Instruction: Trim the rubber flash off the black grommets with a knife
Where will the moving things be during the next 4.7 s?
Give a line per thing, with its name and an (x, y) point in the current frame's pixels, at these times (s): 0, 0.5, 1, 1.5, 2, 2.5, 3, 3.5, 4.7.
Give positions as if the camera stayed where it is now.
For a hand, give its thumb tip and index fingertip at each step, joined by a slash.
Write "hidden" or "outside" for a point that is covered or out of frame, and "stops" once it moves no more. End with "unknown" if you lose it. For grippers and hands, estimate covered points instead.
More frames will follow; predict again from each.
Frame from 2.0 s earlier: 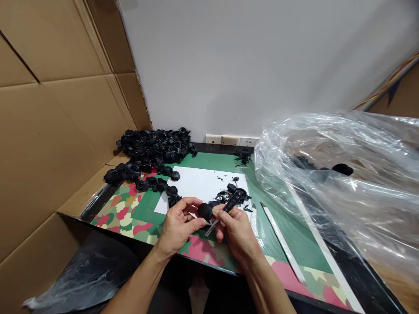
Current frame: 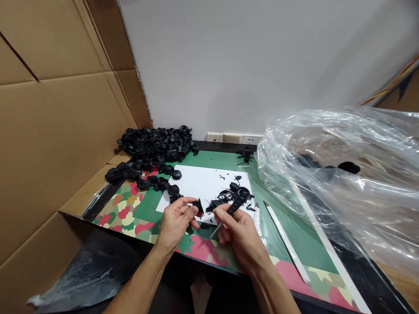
black-handled tweezers: (233, 208) (227, 209) (226, 210) (221, 210) (243, 196) (228, 205) (227, 208) (256, 220) (260, 231)
black ribbed rubber grommet: (198, 207) (201, 207) (203, 209) (202, 211) (195, 209) (203, 206) (204, 208) (207, 215) (209, 226)
left hand: (199, 205)/(197, 202) (205, 214)/(201, 201) (203, 210)/(198, 203) (198, 210)/(201, 207) (195, 210)/(193, 203) (200, 207)/(197, 200) (202, 212)/(202, 201) (207, 216)/(208, 207) (207, 221)/(210, 219)
right hand: (216, 207)/(217, 215) (207, 210)/(208, 215) (208, 208)/(211, 214) (208, 208)/(205, 207) (229, 196)/(227, 204) (210, 205)/(210, 213) (208, 208)/(210, 218) (240, 216)/(226, 209) (234, 215)/(232, 217)

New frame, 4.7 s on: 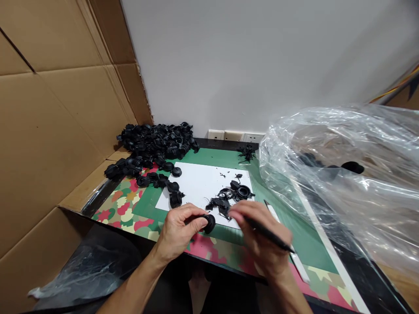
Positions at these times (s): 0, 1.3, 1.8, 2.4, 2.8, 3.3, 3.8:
black-handled tweezers: (261, 229) (219, 213) (223, 212) (218, 215) (228, 210) (246, 201) (239, 204)
black ribbed rubber grommet: (208, 223) (199, 208) (202, 207) (202, 206) (193, 200) stops
left hand: (206, 218)/(210, 216) (200, 212)/(198, 203) (201, 208)/(197, 200) (202, 214)/(202, 199) (191, 195)/(197, 194) stops
right hand: (234, 213)/(232, 215) (201, 215)/(203, 221) (206, 210)/(207, 216) (206, 207)/(209, 223) (215, 203)/(209, 207) (230, 200)/(222, 208) (225, 203)/(220, 206)

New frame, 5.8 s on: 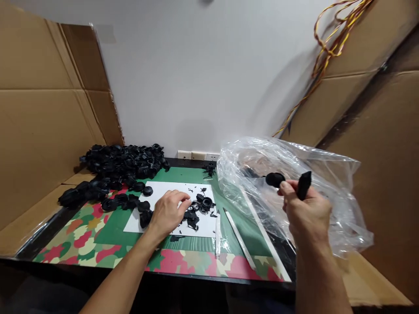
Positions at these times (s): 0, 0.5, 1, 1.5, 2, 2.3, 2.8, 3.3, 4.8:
black-handled tweezers: hidden (299, 160) (208, 211) (189, 224) (190, 219) (187, 214) (205, 194) (189, 215) (195, 218)
black ribbed rubber grommet: (207, 203) (206, 201) (178, 209) (178, 216) (178, 218) (176, 212) (167, 218) (175, 214) (176, 214)
left hand: (187, 200)/(190, 202) (205, 204)/(208, 200) (182, 217)/(181, 203) (181, 219)/(178, 224) (178, 217)/(174, 234) (176, 215)/(171, 231) (164, 217)/(162, 232) (174, 220)/(177, 227) (174, 214)/(172, 212)

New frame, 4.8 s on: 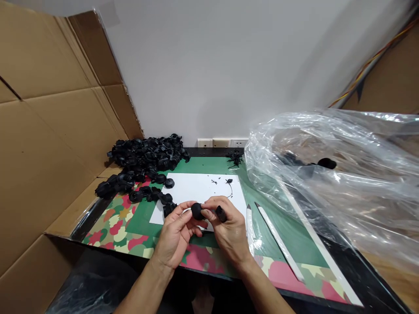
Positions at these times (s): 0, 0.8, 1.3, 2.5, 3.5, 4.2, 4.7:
black-handled tweezers: (221, 215) (238, 197) (234, 199) (249, 204) (217, 221) stops
black ribbed rubber grommet: (198, 211) (189, 212) (186, 215) (183, 216) (197, 219) stops
left hand: (195, 209)/(194, 205) (187, 208)/(186, 206) (178, 205)/(189, 208) (175, 204)/(190, 210) (195, 220)/(189, 213) (194, 220)/(189, 214) (192, 216)/(186, 220)
right hand: (206, 209)/(203, 211) (228, 197)/(226, 201) (227, 198)/(223, 195) (232, 199)/(226, 196) (200, 217)/(203, 225) stops

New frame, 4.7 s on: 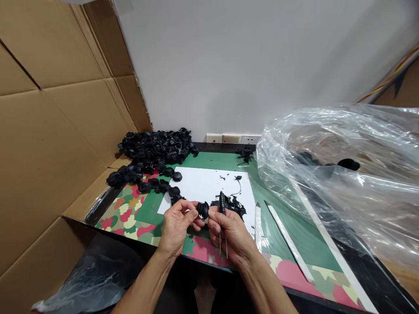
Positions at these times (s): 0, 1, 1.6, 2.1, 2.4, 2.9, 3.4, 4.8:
black-handled tweezers: (222, 215) (220, 216) (221, 212) (223, 206) (223, 205) (221, 205) (221, 206) (235, 210)
black ribbed rubber grommet: (203, 210) (202, 212) (196, 210) (201, 206) (201, 206) (200, 208) (199, 209) (193, 206)
left hand: (200, 208)/(194, 211) (197, 208)/(195, 215) (192, 203)/(192, 214) (195, 204)/(191, 213) (195, 210)/(193, 203) (191, 206)/(195, 210) (186, 204)/(190, 210) (191, 215)/(190, 198)
right hand: (207, 208)/(211, 216) (206, 209)/(215, 218) (204, 209)/(204, 213) (208, 206)/(207, 213) (206, 205)/(208, 213) (205, 207)/(206, 213) (206, 206)/(208, 214) (224, 197)/(217, 208)

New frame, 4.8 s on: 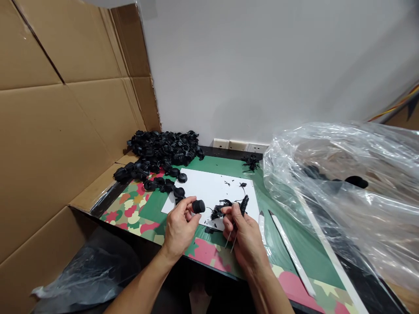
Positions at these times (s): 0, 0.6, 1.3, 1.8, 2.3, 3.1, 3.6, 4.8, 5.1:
black-handled tweezers: (241, 214) (239, 213) (242, 209) (297, 199) (367, 170) (217, 204) (217, 209) (234, 196) (231, 204)
black ribbed rubber grommet: (198, 207) (197, 204) (228, 207) (270, 199) hidden hidden hidden hidden hidden
strip of joined black grommets: (169, 187) (169, 187) (169, 182) (171, 180) (174, 189) (188, 196) (189, 199) (206, 206) (208, 205)
left hand: (196, 215)/(196, 199) (199, 209)/(196, 200) (187, 198)/(190, 190) (184, 199)/(186, 195) (192, 203)/(188, 197) (193, 212)/(194, 204) (203, 214)/(202, 212) (195, 201)/(198, 209) (202, 209)/(204, 213)
right hand: (232, 200)/(223, 210) (230, 202)/(220, 212) (237, 206)/(225, 204) (283, 197)/(264, 191) (337, 162)/(329, 160) (203, 205)/(203, 207) (207, 208)/(204, 209) (226, 200)/(222, 196) (218, 204)/(217, 210)

